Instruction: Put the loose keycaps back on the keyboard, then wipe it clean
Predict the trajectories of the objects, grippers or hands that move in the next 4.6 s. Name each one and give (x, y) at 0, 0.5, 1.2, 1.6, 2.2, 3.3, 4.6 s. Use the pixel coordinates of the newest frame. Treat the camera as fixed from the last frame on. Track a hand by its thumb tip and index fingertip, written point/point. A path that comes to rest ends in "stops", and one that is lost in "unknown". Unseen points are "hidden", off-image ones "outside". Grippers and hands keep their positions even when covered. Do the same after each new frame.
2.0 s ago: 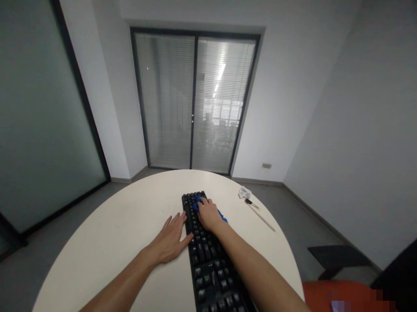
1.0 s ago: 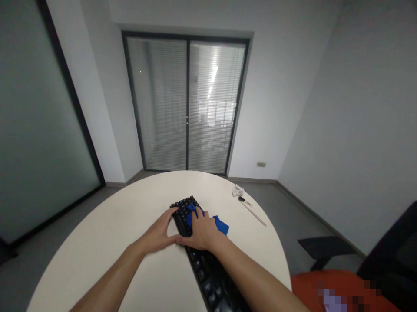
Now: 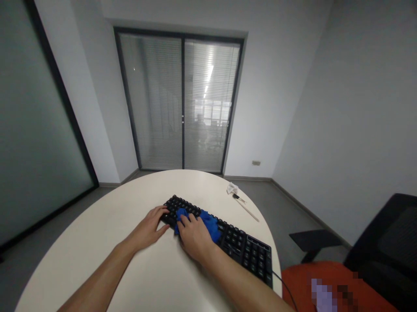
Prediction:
black keyboard: (215, 238) (215, 237) (215, 237) (215, 237) (212, 233) (203, 228) (202, 228)
blue cleaning cloth: (200, 224) (202, 219) (198, 229) (204, 218) (200, 221) (203, 218) (215, 233)
left hand: (168, 224)/(170, 213) (168, 225)/(171, 211) (169, 225)/(171, 213) (170, 226)/(171, 212) (173, 230)/(175, 210) (179, 232)/(179, 209) (179, 231)/(178, 208)
right hand: (181, 236)/(179, 226) (187, 216)/(186, 210) (178, 231)/(173, 229) (188, 214)/(187, 206) (183, 228)/(178, 218) (194, 227)/(186, 217) (208, 240)/(201, 225)

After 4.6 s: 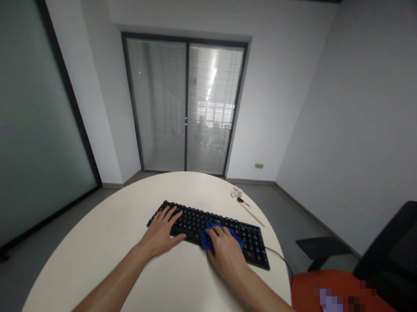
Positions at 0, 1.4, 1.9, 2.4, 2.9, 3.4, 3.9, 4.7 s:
blue cleaning cloth: (220, 237) (213, 232) (226, 233) (212, 234) (212, 238) (216, 231) (220, 228) (230, 231)
right hand: (213, 245)/(206, 229) (207, 239)/(198, 225) (219, 239)/(219, 237) (198, 241)/(191, 228) (210, 252)/(206, 246) (211, 223)/(208, 215) (219, 226)/(214, 220) (226, 223)/(222, 221)

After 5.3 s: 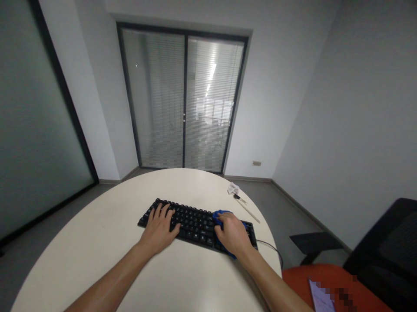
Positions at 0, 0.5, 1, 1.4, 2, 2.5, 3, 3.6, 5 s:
black keyboard: (197, 226) (199, 229) (199, 229) (199, 229) (198, 227) (200, 230) (199, 229) (198, 228) (185, 222)
blue cleaning cloth: (225, 224) (219, 220) (208, 230) (204, 234) (218, 246) (199, 226) (194, 239) (206, 248) (205, 239)
left hand: (177, 223)/(174, 212) (181, 230)/(175, 211) (180, 235)/(174, 211) (180, 235)/(174, 211) (179, 235)/(174, 210) (179, 235)/(176, 211) (177, 235)/(175, 211) (179, 235)/(175, 211) (176, 230)/(172, 208)
right hand: (221, 225)/(216, 222) (208, 225)/(207, 217) (190, 237)/(188, 222) (188, 242)/(183, 230) (210, 232)/(205, 217) (191, 244)/(186, 221) (197, 245)/(186, 222) (208, 260)/(198, 247) (211, 248)/(196, 229)

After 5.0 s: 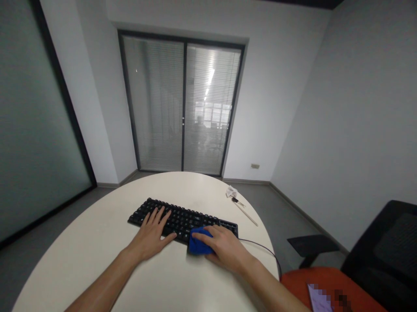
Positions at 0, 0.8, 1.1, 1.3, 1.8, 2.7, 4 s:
blue cleaning cloth: (203, 242) (210, 229) (205, 229) (201, 239) (195, 241) (202, 251) (220, 249)
right hand: (208, 251)/(194, 232) (212, 237)/(206, 221) (207, 241)/(203, 231) (201, 245)/(198, 233) (198, 262)/(190, 250) (212, 272)/(194, 255) (225, 262)/(217, 237)

